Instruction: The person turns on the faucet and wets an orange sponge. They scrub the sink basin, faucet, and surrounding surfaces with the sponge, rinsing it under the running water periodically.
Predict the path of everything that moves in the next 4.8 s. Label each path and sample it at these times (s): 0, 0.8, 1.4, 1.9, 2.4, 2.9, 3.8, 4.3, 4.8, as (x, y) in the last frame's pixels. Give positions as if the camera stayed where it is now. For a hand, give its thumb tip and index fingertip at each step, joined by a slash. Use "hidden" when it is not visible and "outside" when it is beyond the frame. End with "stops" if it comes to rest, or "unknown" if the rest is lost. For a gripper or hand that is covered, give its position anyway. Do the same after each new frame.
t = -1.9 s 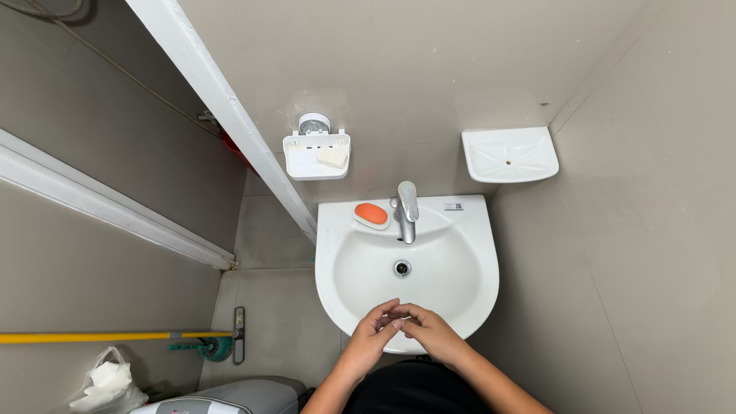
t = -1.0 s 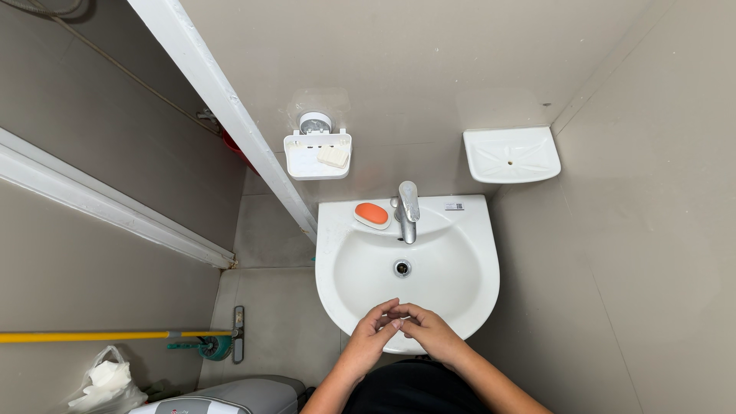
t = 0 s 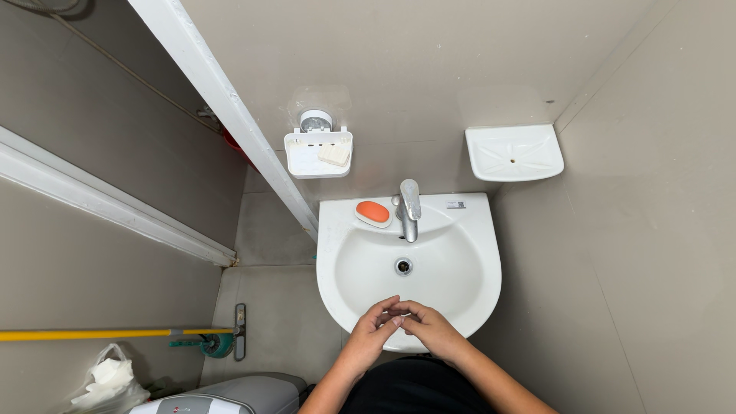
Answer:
orange and white scrub brush: (373, 213) (373, 213) (373, 213) (369, 218) (386, 278) (408, 281) (412, 265) stops
left hand: (400, 318)/(400, 298) (396, 319)/(391, 300) (377, 314)/(376, 301) (333, 317)/(337, 305) (364, 284)/(373, 285) (412, 225)/(422, 224) (409, 215)/(417, 211) (403, 222)/(409, 217) (397, 228)/(399, 224)
right hand: (397, 318)/(389, 310) (391, 299)/(394, 306) (366, 257)/(367, 233) (370, 231)/(373, 205) (389, 283)/(398, 269) (409, 285)/(416, 275) (422, 259)/(418, 255) stops

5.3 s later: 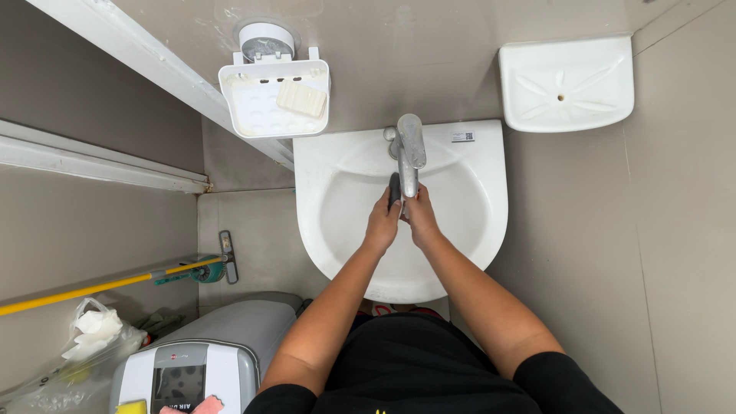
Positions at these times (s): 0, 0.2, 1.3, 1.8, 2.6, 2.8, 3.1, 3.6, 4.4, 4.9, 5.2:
orange and white scrub brush: (398, 193) (406, 202) (401, 203) (408, 214) (409, 204) (409, 209) (410, 210) (410, 209) (412, 211) (442, 201) (440, 164)
left hand: (397, 202)/(390, 186) (406, 205)/(399, 191) (394, 211)/(392, 207) (350, 204)/(353, 196) (389, 239)/(392, 226) (390, 226)/(387, 212) (391, 213)/(388, 201) (397, 219)/(399, 212) (417, 170)/(419, 180) (390, 240)/(387, 237) (398, 256)/(396, 250)
right hand: (404, 187)/(407, 185) (407, 189)/(411, 182) (403, 189)/(404, 187) (411, 199)/(412, 195) (402, 192)/(414, 181) (403, 193)/(412, 185) (407, 195)/(411, 187) (408, 193)/(412, 186) (405, 205)/(415, 197) (430, 205)/(447, 178) (430, 179)/(445, 147)

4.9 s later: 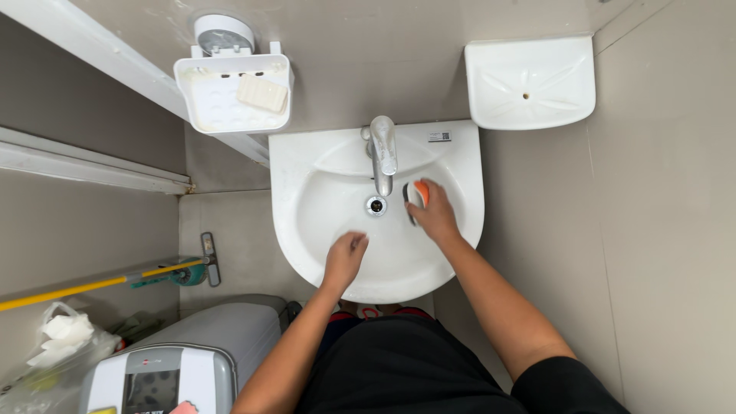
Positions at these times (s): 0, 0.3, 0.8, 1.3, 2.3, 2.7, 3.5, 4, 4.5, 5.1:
orange and white scrub brush: (417, 199) (415, 163) (414, 155) (405, 164) (422, 155) (405, 166) (410, 167) (412, 141) (426, 136) (432, 135)
left hand: (366, 239)/(363, 236) (374, 255)/(373, 249) (372, 258)/(370, 250) (367, 262)/(367, 256) (375, 217)/(373, 210) (379, 215)/(375, 204) (384, 212)/(381, 204) (383, 220)/(380, 210) (379, 221)/(377, 212) (378, 225)/(376, 215)
right hand: (406, 204)/(424, 177) (406, 177)/(421, 145) (411, 172)/(418, 139) (399, 183)/(406, 148) (414, 171)/(433, 143) (400, 183)/(413, 157) (406, 185)/(418, 158) (405, 158)/(422, 134) (418, 153)/(437, 130) (422, 152)/(443, 130)

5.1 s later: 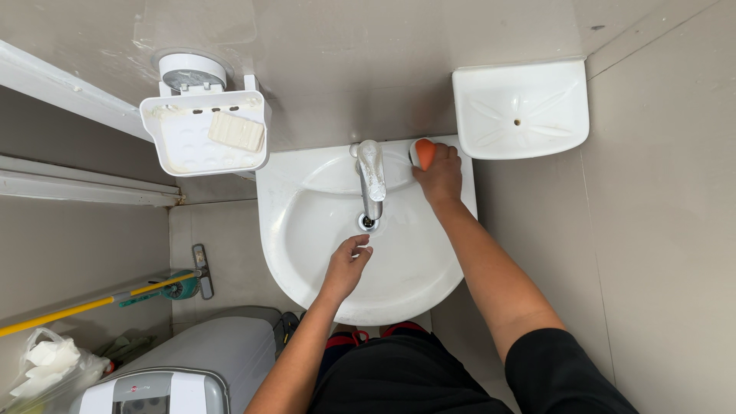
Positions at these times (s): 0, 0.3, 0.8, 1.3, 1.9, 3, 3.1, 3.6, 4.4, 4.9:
orange and white scrub brush: (423, 154) (401, 155) (407, 155) (389, 157) (390, 191) (411, 173) (400, 183) (414, 171) (403, 177) (425, 168)
left hand: (369, 249)/(367, 238) (370, 250)/(368, 238) (371, 251)/(368, 239) (370, 254)/(368, 242) (375, 254)/(373, 242) (375, 252)/(373, 240) (376, 252)/(374, 240) (383, 246)/(381, 234) (387, 251)/(384, 238) (387, 253)/(384, 241)
right hand: (413, 172)/(434, 149) (394, 172)/(411, 149) (401, 173)/(417, 150) (382, 175)/(398, 149) (388, 209)/(398, 180) (405, 190)/(421, 166) (396, 200)/(410, 172) (408, 187)/(425, 155) (400, 190)/(411, 160) (414, 173)/(428, 157)

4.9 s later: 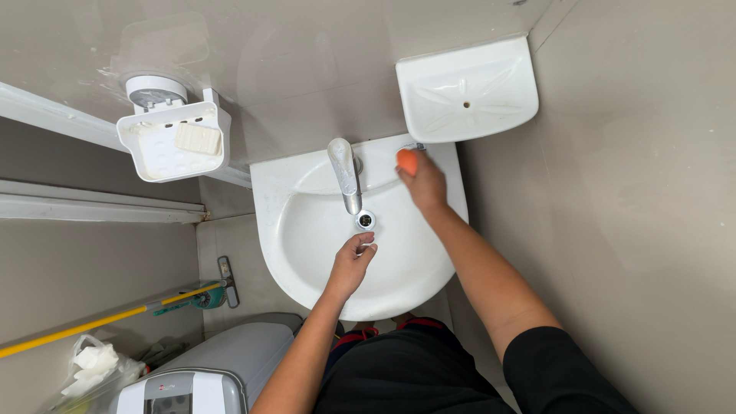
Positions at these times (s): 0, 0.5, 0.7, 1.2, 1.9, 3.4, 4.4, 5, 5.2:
orange and white scrub brush: (407, 162) (388, 165) (390, 161) (406, 143) (376, 149) (408, 169) (388, 170) (410, 169) (412, 165)
left hand: (374, 247)/(373, 236) (373, 245)/(371, 234) (378, 243)/(375, 233) (379, 243)/(377, 232) (379, 245)/(377, 234) (378, 246)/(377, 236) (377, 237)/(375, 226) (387, 232)/(386, 222) (390, 230)/(389, 220)
right hand: (397, 168)/(409, 151) (376, 173)/(391, 151) (380, 170)/(393, 153) (396, 146)/(408, 142) (365, 153)/(382, 136) (400, 174)/(412, 156) (380, 176)/(392, 157) (402, 174)/(413, 158) (407, 152)/(414, 151)

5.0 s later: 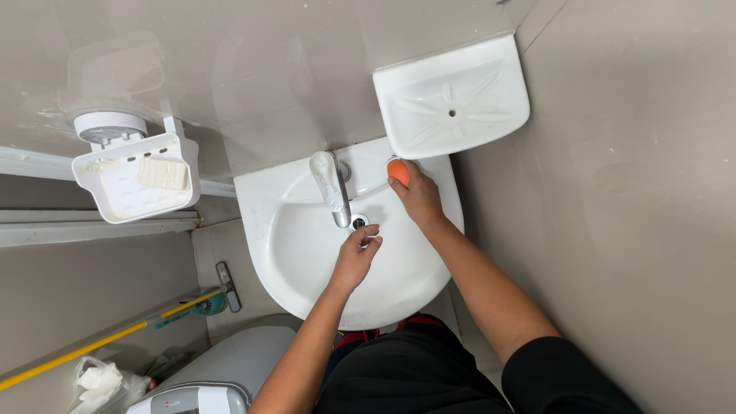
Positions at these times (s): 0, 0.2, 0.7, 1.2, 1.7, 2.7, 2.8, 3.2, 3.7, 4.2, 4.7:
orange and white scrub brush: (398, 173) (401, 169) (407, 159) (398, 162) (389, 165) (400, 170) (405, 166) hidden hidden hidden (429, 153)
left hand: (379, 240)/(377, 229) (382, 238)/(380, 226) (383, 240)/(381, 228) (382, 246)/(380, 233) (383, 250)/(381, 237) (389, 253)/(387, 240) stops
right hand: (390, 179)/(401, 161) (394, 154)/(401, 153) (391, 155)/(403, 150) (409, 149)/(420, 148) (379, 171)/(393, 154) (390, 178)/(404, 158) (394, 171)/(409, 152) (430, 142)/(437, 135) (400, 150)/(410, 147) (425, 140)/(432, 144) (413, 146)/(427, 147)

